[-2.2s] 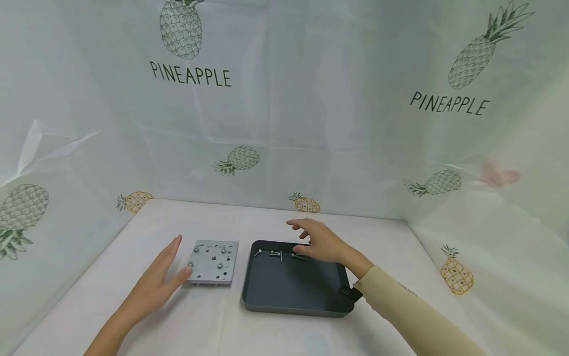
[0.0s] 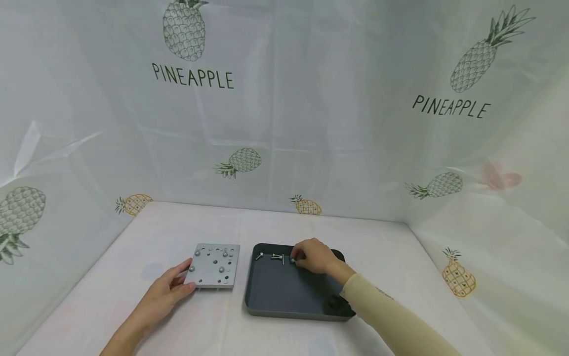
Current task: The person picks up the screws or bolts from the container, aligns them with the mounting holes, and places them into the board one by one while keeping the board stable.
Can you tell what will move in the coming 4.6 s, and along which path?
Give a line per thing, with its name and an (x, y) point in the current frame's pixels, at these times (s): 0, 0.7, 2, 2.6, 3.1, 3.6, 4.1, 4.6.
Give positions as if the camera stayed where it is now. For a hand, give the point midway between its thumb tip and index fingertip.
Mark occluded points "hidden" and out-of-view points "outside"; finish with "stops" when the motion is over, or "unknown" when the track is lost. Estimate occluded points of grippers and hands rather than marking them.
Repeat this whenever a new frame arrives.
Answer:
silver screw: (294, 260) (288, 256) (208, 240) (203, 246) stops
right hand: (296, 265) (289, 258) (207, 239) (201, 244) (200, 249) (200, 248) (203, 247) (254, 239)

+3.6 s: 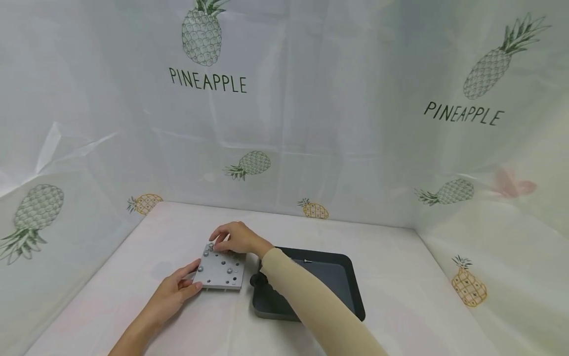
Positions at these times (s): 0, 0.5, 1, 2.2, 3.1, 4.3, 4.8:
silver screw: hidden hidden (308, 261) (308, 261) (314, 266) (308, 263) (284, 254)
right hand: (210, 248) (213, 247) (263, 241) (311, 269) (318, 272) (308, 267) (285, 257)

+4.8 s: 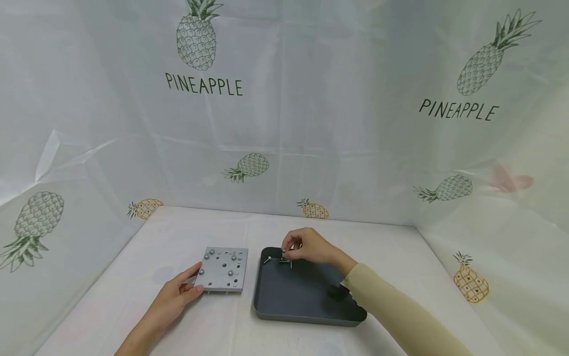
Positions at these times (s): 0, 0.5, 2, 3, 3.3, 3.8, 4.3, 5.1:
silver screw: (284, 254) (255, 244) (225, 250) stops
right hand: (284, 257) (255, 248) (225, 254) (231, 251) (250, 246) (283, 257) (296, 267) (294, 271)

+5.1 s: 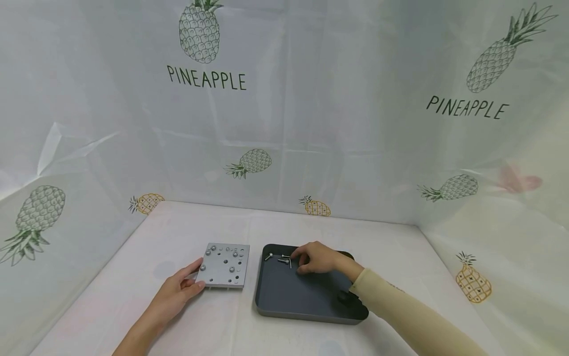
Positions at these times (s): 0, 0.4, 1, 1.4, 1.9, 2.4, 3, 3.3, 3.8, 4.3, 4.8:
silver screw: (291, 262) (291, 263) (291, 262) (288, 262) (290, 263) (290, 264) (288, 262) (282, 257) (266, 250) (247, 246) (241, 247)
right hand: (296, 269) (292, 267) (291, 267) (290, 266) (291, 267) (293, 267) (292, 266) (283, 259) (266, 251) (247, 247) (241, 249)

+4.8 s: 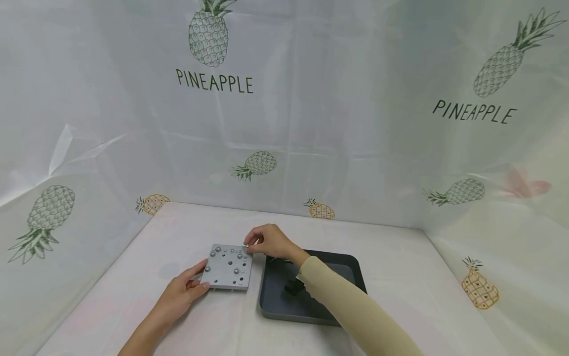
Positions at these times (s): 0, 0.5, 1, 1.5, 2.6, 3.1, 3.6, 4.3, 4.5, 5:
right hand: (246, 251) (245, 253) (246, 254) (245, 254) (294, 260) (297, 264) (296, 267) (295, 269) (295, 268) (292, 265)

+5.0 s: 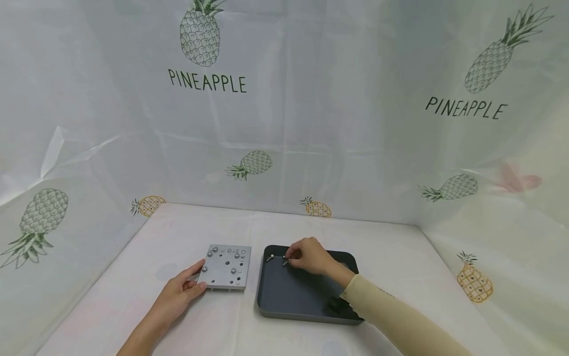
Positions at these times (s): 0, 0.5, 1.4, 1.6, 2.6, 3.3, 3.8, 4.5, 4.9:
silver screw: (286, 262) (276, 258) (249, 258) (246, 258) (241, 261) stops
right hand: (289, 263) (279, 260) (250, 259) (246, 260) (240, 260) (239, 263) (237, 266) (262, 250) (274, 260)

